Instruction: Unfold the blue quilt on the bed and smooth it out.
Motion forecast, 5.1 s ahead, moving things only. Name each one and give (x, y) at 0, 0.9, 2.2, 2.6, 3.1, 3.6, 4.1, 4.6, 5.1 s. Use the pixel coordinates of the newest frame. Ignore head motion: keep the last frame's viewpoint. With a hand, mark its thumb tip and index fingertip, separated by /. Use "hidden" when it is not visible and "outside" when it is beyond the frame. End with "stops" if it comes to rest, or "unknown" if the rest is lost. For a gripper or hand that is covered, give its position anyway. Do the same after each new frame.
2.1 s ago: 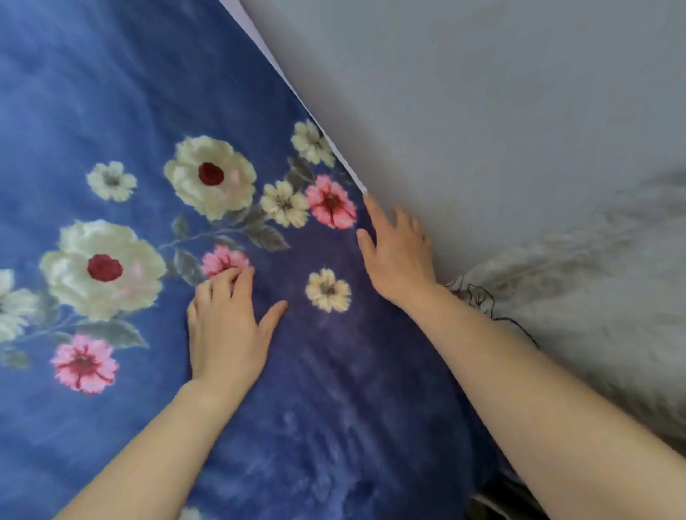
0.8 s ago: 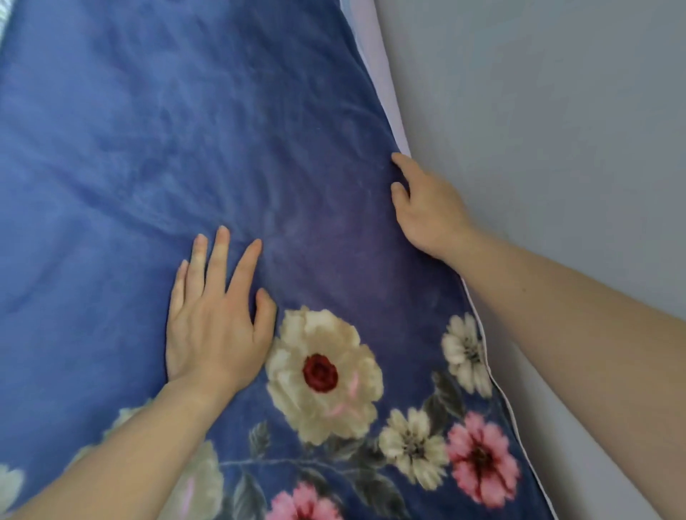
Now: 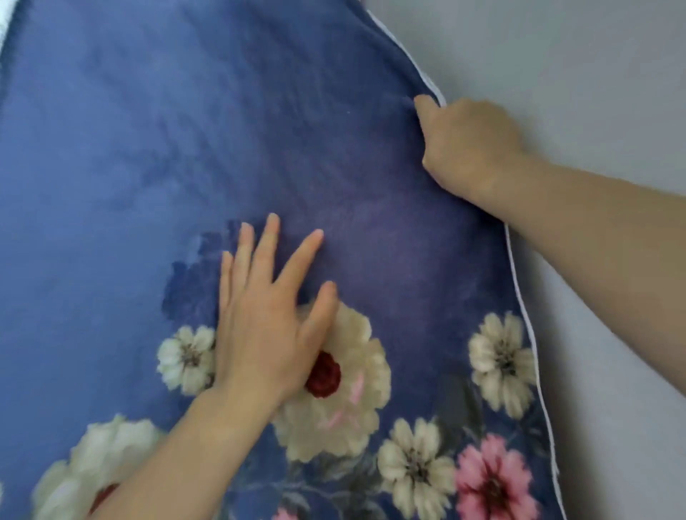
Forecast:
blue floral quilt: (214, 193) (224, 325) outside (77, 368) stops
left hand: (324, 285)/(311, 230) (409, 442)/(408, 379) outside unknown
right hand: (447, 122)/(434, 102) (463, 425)/(471, 376) outside unknown

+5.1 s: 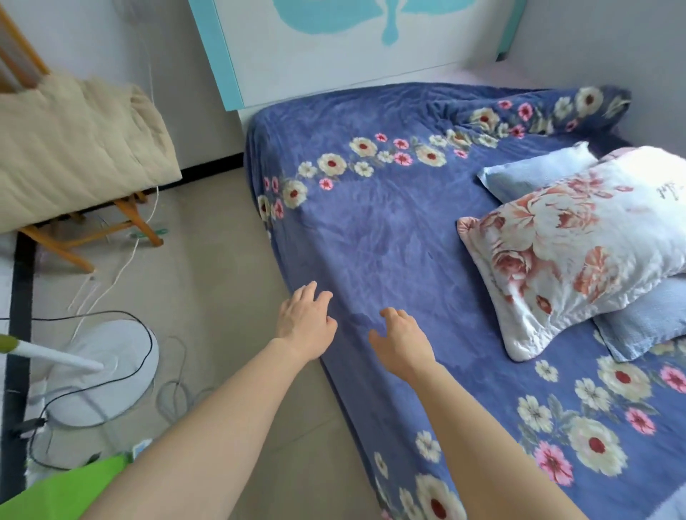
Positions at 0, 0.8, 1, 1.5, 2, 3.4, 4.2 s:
blue floral quilt: (439, 279) (439, 279) (439, 279) (439, 279) (439, 279) (440, 122) (437, 113)
left hand: (327, 312)/(327, 287) (261, 73)/(264, 64) (271, 45)/(277, 37) (351, 16)/(360, 12) (392, 24)/(397, 26) (424, 93)/(429, 89) (409, 88)/(417, 79)
right hand: (377, 327)/(384, 317) (298, 91)/(310, 89) (300, 63)/(314, 63) (372, 38)/(386, 41) (412, 37)/(424, 42) (467, 93)/(475, 98) (466, 87)/(477, 81)

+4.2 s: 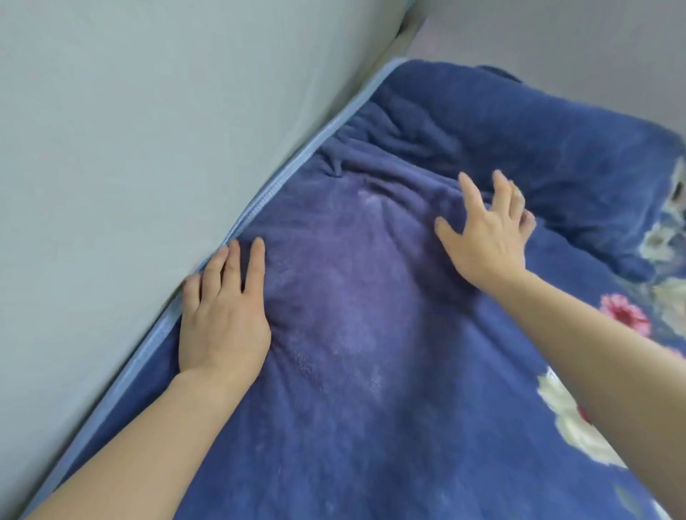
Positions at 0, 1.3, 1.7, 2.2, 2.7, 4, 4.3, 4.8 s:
blue floral quilt: (386, 343) (442, 304) (428, 244) (438, 245) (424, 230) (401, 379) (461, 394) (458, 467)
left hand: (233, 306)/(243, 246) (392, 173)/(365, 149) (394, 180)/(369, 150) (395, 174)/(369, 145) (398, 173)/(372, 142) (310, 237)/(305, 188) (187, 426)/(178, 359) outside/(63, 472)
right hand: (441, 221)/(461, 183) (524, 130)/(532, 135) (484, 60)/(505, 47) (456, 26)/(470, 23) (431, 21)/outside (425, 297)/(454, 264) (380, 391)/(400, 337) outside/(287, 518)

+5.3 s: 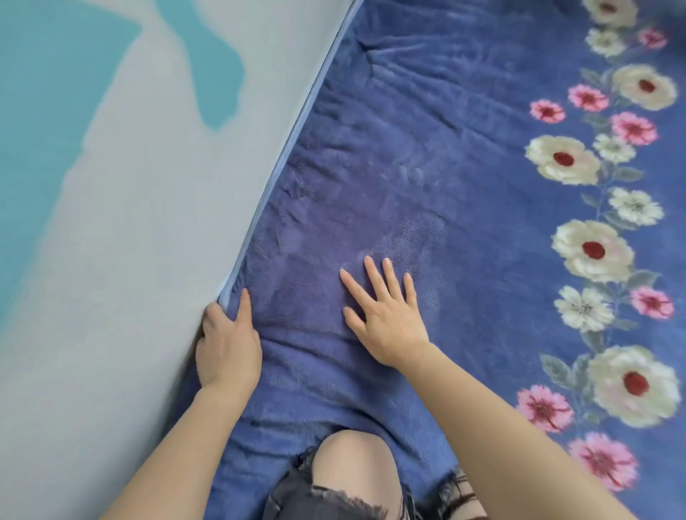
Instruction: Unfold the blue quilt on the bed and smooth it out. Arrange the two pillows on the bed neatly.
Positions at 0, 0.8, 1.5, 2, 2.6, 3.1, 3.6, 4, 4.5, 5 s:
blue floral quilt: (472, 257) outside stops
white and pink floral pillow: hidden outside outside outside (496, 15) (442, 56) (419, 50) stops
left hand: (244, 333)/(239, 292) outside outside outside outside (394, 64)/(345, 40) (420, 136)/(386, 75) outside outside outside
right hand: (347, 306)/(343, 269) outside outside outside outside (505, 104)/(506, 121) (531, 158)/(539, 167) outside outside outside

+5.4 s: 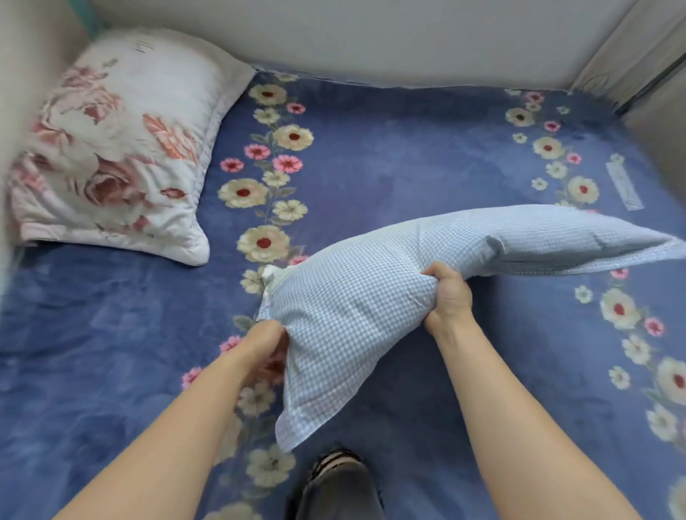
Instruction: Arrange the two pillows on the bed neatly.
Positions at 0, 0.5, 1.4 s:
light blue checked pillow: (418, 268) (135, 465) (35, 459)
left hand: (282, 345)/(282, 343) outside outside
right hand: (418, 277)/(425, 272) outside outside/(138, 505)

